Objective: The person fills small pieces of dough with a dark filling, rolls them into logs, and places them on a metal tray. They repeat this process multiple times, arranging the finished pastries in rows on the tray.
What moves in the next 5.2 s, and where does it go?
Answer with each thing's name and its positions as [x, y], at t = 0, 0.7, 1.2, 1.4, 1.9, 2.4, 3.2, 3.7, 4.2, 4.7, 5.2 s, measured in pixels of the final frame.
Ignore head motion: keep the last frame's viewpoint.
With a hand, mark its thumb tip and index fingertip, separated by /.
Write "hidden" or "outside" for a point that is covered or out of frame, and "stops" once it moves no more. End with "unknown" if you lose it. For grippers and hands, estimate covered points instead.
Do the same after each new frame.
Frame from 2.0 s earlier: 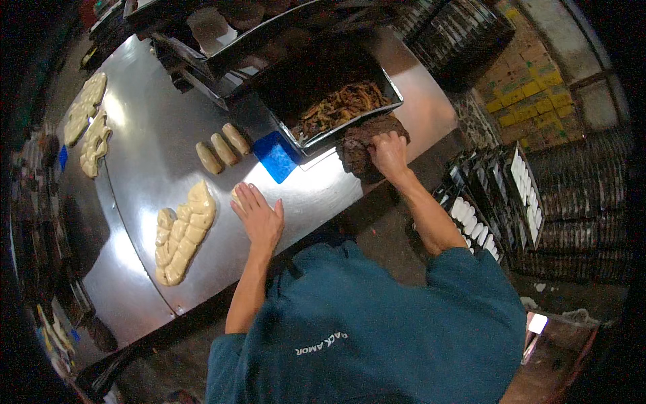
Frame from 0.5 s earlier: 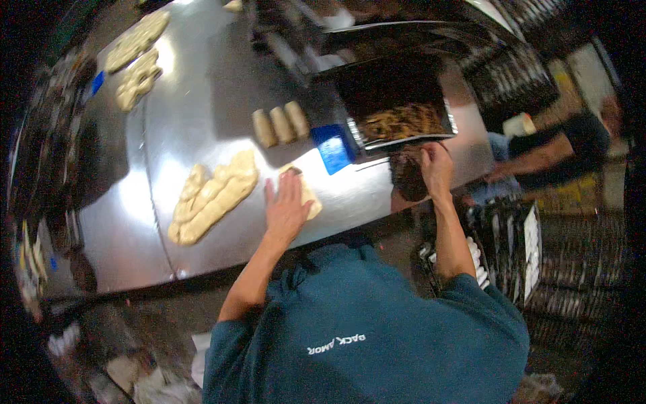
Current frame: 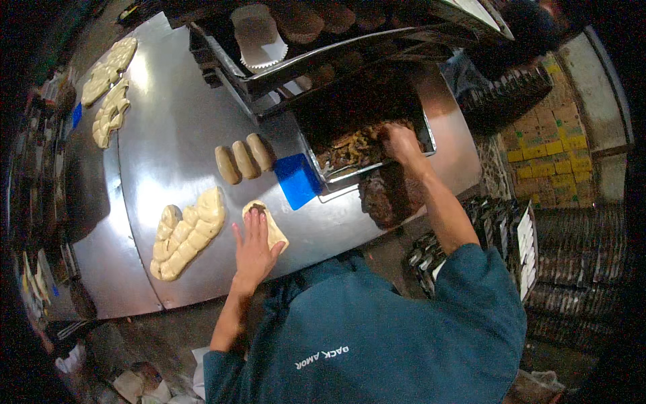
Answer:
pinch of brown filling strips: hidden hidden hidden hidden hidden [346, 138] [259, 205] [262, 213] hidden hidden hidden
left hand: [281, 243]/[261, 217] [249, 227]/[233, 206] [260, 215]/[257, 204] [259, 219]/[255, 211] [266, 236]/[248, 220] [262, 238]/[244, 222] [261, 225]/[255, 210] [256, 218]/[255, 212] [269, 246]/[268, 229] [271, 250]/[270, 237] [277, 261]/[275, 249]
right hand: [386, 140]/[383, 126] [264, 204]/[259, 196] [271, 207]/[265, 201] [270, 208]/[267, 205] [350, 140]/[348, 135] [356, 130]/[350, 129] [274, 218]/[263, 208] [272, 213]/[260, 204] [279, 233]/[269, 221] [283, 239]/[273, 228] [286, 254]/[277, 241]

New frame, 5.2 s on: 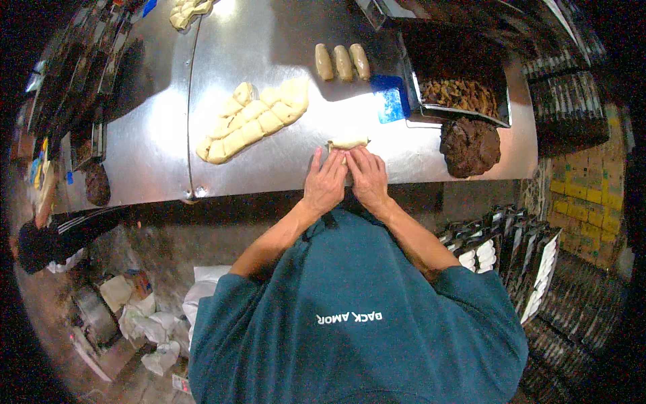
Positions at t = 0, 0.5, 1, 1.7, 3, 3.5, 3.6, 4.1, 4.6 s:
pale dough piece: [348, 142] [349, 149] [348, 155] [335, 158] [330, 93] [303, 61] stops
pale dough piece: hidden hidden hidden hidden hidden hidden hidden [326, 99] [391, 114]
left hand: [342, 171]/[344, 159] [341, 176]/[343, 168] [339, 164]/[336, 156] [320, 162]/[319, 149] [260, 157]/[263, 146] [217, 159]/[221, 149] [234, 148]/[238, 139] [282, 124]/[279, 105] [330, 135]/[326, 107]
right hand: [353, 167]/[350, 150] [356, 173]/[352, 155] [366, 165]/[365, 156] [338, 148]/[337, 130] [326, 91]/[329, 87] [301, 80]/[301, 72] [301, 92]/[299, 84] [318, 101]/[323, 89] [394, 109]/[394, 103]

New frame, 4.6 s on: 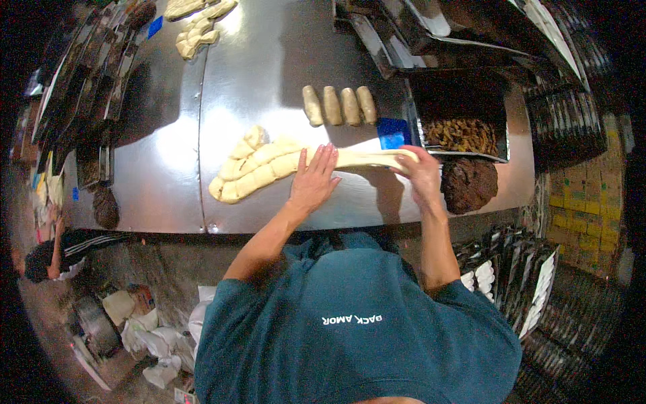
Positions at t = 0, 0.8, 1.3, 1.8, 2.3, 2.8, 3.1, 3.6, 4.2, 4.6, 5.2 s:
pale dough piece: [396, 159] [382, 148] [372, 191] [433, 166] [357, 153] [356, 153] [361, 172] [364, 189] [367, 177] stops
dab of dark paste: hidden hidden hidden hidden hidden hidden [388, 163] [377, 162] [365, 161] [360, 165] [360, 165]
left hand: [337, 177]/[334, 150] [378, 144]/[375, 145] [359, 180]/[365, 183] [335, 145]/[336, 138] [382, 187]/[369, 158] [380, 194]/[372, 165] [380, 234]/[389, 209] [359, 173]/[357, 156] [375, 194]/[363, 164] [374, 222]/[369, 194] [377, 219]/[374, 193]
right hand: [399, 155]/[399, 148] [392, 153]/[385, 146] [391, 156]/[385, 166] [400, 192]/[415, 169] [456, 194]/[466, 177] [460, 197]/[464, 188] [394, 166]/[387, 156] [378, 173]/[370, 158] [446, 134]/[449, 122] [447, 116]/[448, 113] [443, 110]/[444, 113]

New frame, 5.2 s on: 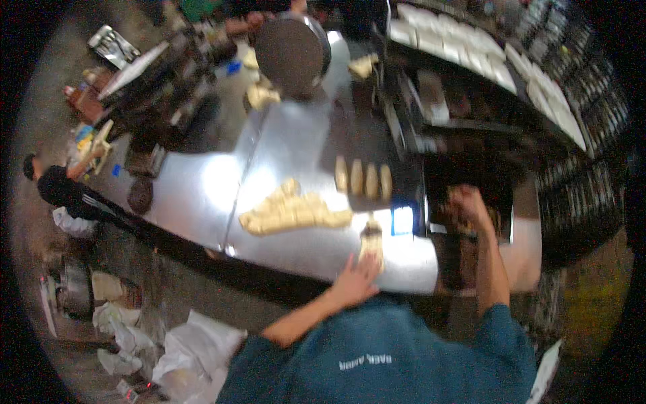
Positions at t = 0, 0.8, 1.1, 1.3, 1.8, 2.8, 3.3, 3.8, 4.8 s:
pale dough piece: [371, 243] [372, 252] [374, 252] [374, 253] [372, 252] [372, 255] [373, 259] [370, 273] [374, 264]
pinch of brown filling strips: [453, 197] [373, 224] [375, 226] [374, 224] [373, 227] hidden hidden hidden hidden
left hand: [377, 284]/[379, 260] [368, 233]/[368, 221] [371, 235]/[370, 225] [371, 235]/[371, 229] [367, 222]/[369, 214] [361, 272]/[368, 264] [363, 278]/[368, 272] [359, 277]/[361, 266] [353, 267]/[353, 253]
right hand: [453, 193]/[455, 196] [379, 230]/[379, 219] [378, 229]/[377, 219] [379, 234]/[374, 225] [379, 225]/[374, 216] [375, 274]/[374, 259] [377, 279]/[377, 264] [382, 280]/[382, 271] [401, 257]/[401, 244]

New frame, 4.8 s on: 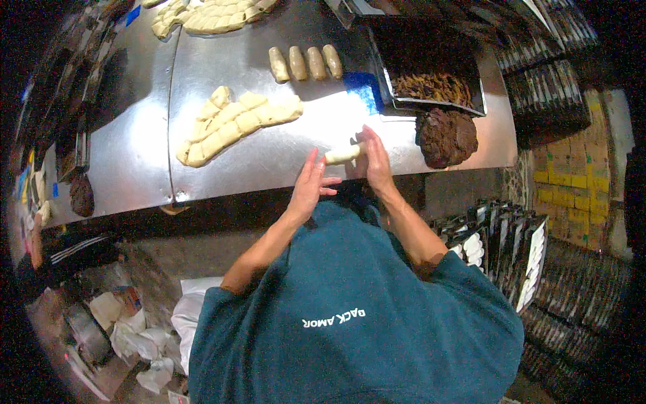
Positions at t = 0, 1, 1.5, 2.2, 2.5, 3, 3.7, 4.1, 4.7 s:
pale dough piece: [343, 154] [260, 63] stops
pale dough piece: hidden hidden [293, 113] [368, 107] [381, 113] [307, 109] [605, 130] [332, 132] [331, 124]
left hand: [319, 164]/[314, 149] [225, 187]/[227, 176] [204, 185]/[208, 175] [293, 146]/[278, 121] [368, 117]/[361, 103] [294, 92]/[295, 104] [295, 150]/[298, 145] [333, 123]/[318, 104] [345, 136]/[329, 109]
right hand: [371, 140]/[366, 126] [263, 70]/[273, 67] [301, 102]/[311, 97] [376, 108]/[384, 102] [384, 118]/[382, 104] [319, 80]/[302, 99] [456, 75]/[467, 57] [341, 182]/[350, 157] [433, 148]/[434, 142]

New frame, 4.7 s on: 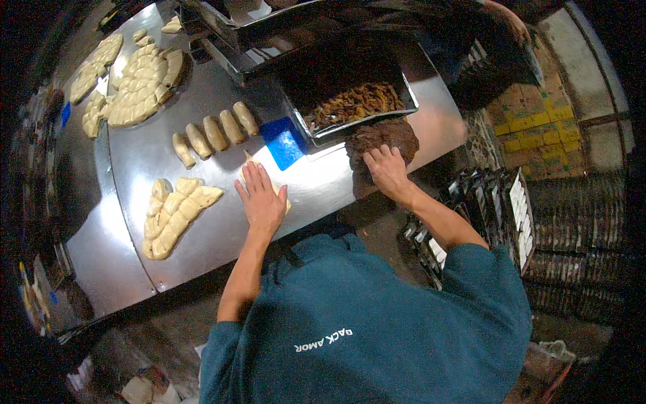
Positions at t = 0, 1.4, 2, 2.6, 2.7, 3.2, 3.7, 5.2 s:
pale dough piece: [264, 182] [264, 190] [264, 190] [264, 190] [264, 190] [263, 184] [266, 191] [272, 200]
pinch of brown filling strips: hidden hidden hidden hidden hidden [352, 100] [292, 130] hidden
left hand: [283, 186]/[259, 165] [261, 228]/[256, 215] [238, 234]/[223, 223] [257, 215]/[250, 204] [258, 216]/[252, 205] [294, 219]/[284, 196] [240, 214]/[239, 205] [263, 140]/[259, 125]
right hand: [373, 165]/[371, 158] [272, 182]/[259, 171] [340, 112]/[337, 105] [336, 108]/[342, 94] [330, 110]/[336, 96] [348, 96]/[348, 88] [297, 125]/[295, 119] [273, 169]/[261, 154]

